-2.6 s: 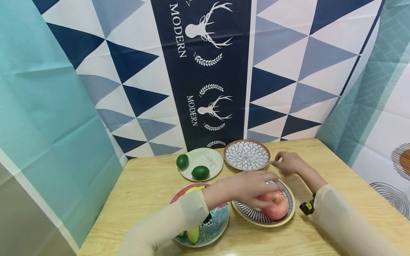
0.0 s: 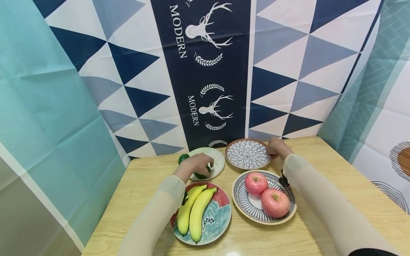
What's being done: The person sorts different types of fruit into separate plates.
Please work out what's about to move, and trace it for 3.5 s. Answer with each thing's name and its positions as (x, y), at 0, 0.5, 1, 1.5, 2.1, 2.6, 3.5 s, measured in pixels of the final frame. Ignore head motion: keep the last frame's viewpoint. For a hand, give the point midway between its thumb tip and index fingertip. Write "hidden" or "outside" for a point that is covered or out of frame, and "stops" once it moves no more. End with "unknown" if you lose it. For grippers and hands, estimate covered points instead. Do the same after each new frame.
green lime: (202, 171) (206, 171) (216, 159) (231, 151) (241, 148) (241, 152) (241, 152)
left hand: (217, 172) (217, 173) (225, 162) (239, 153) (250, 150) stops

